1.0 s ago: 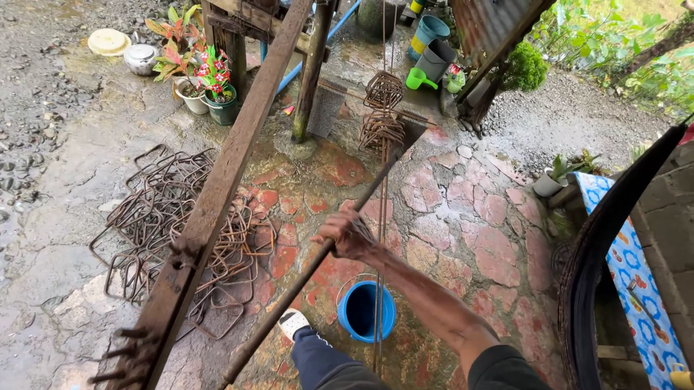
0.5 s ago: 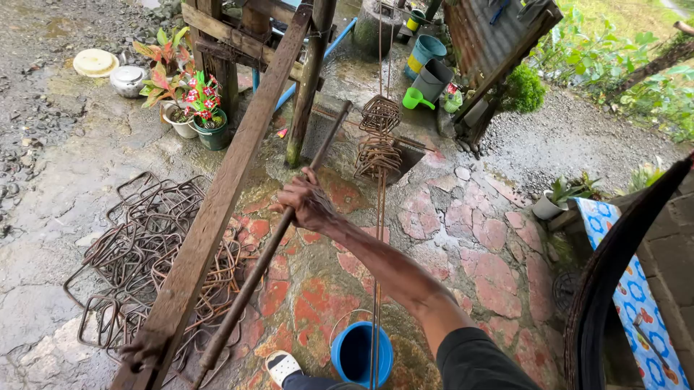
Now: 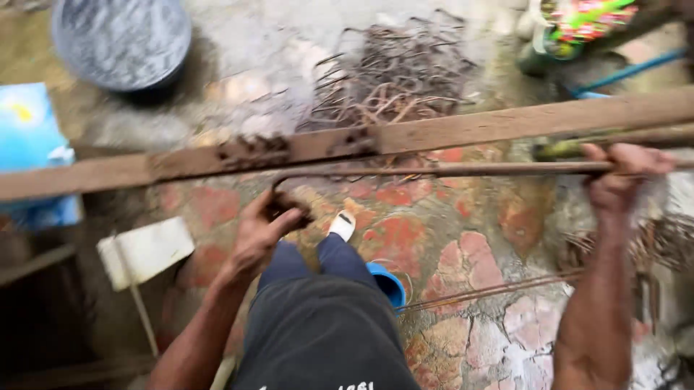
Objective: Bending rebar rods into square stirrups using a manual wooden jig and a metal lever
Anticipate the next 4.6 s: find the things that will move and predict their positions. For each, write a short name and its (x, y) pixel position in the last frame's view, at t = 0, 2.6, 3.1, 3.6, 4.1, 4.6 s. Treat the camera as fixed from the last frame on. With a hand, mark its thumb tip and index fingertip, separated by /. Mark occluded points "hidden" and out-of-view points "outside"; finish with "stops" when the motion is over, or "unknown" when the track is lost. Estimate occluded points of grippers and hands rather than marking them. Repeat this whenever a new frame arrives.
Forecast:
metal pipe lever: (569, 168) hidden hidden hidden (519, 116) (509, 114)
rebar rod with hooked end: (342, 172) hidden hidden hidden (323, 134) (326, 136)

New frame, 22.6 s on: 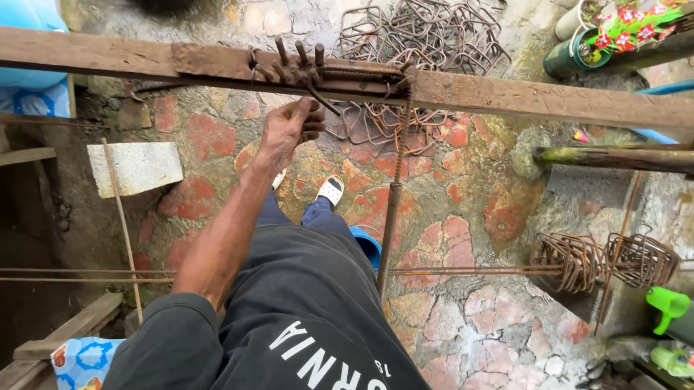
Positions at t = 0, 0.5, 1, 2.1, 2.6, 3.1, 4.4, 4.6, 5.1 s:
metal pipe lever: hidden hidden (383, 261) hidden (482, 135) (586, 105) (548, 100) (557, 99) (547, 99)
rebar rod with hooked end: hidden hidden (405, 79) outside (248, 46) (313, 62) (301, 80) stops
left hand: (306, 97)/(315, 106) (278, 133)/(283, 136) (292, 122)/(298, 126) (177, 16)/(236, 32) (235, 77)/(254, 80) (282, 89)/(302, 88) (292, 165)/(300, 160) (295, 162)/(297, 159) (306, 163)/(284, 123)

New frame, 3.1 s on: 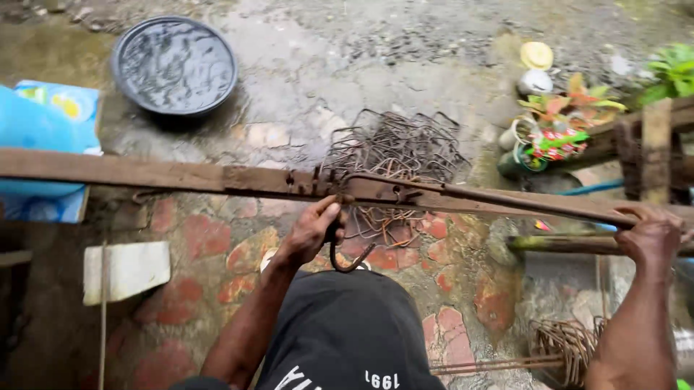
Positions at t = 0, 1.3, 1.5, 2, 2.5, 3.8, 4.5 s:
metal pipe lever: (558, 210) (529, 206) (536, 206) (525, 204) (520, 190) stops
rebar rod with hooked end: (347, 180) (335, 192) (333, 190) (333, 190) (332, 180) stops
left hand: (339, 204)/(352, 203) (339, 266)/(343, 261) (339, 262)/(339, 260) (351, 264)/(331, 229) (365, 263)/(327, 224) stops
right hand: (626, 236)/(617, 208) (534, 218)/(550, 195) (530, 218)/(549, 194) (572, 210)/(586, 193) (598, 210)/(611, 205) (603, 208)/(615, 207) (608, 210)/(612, 205)

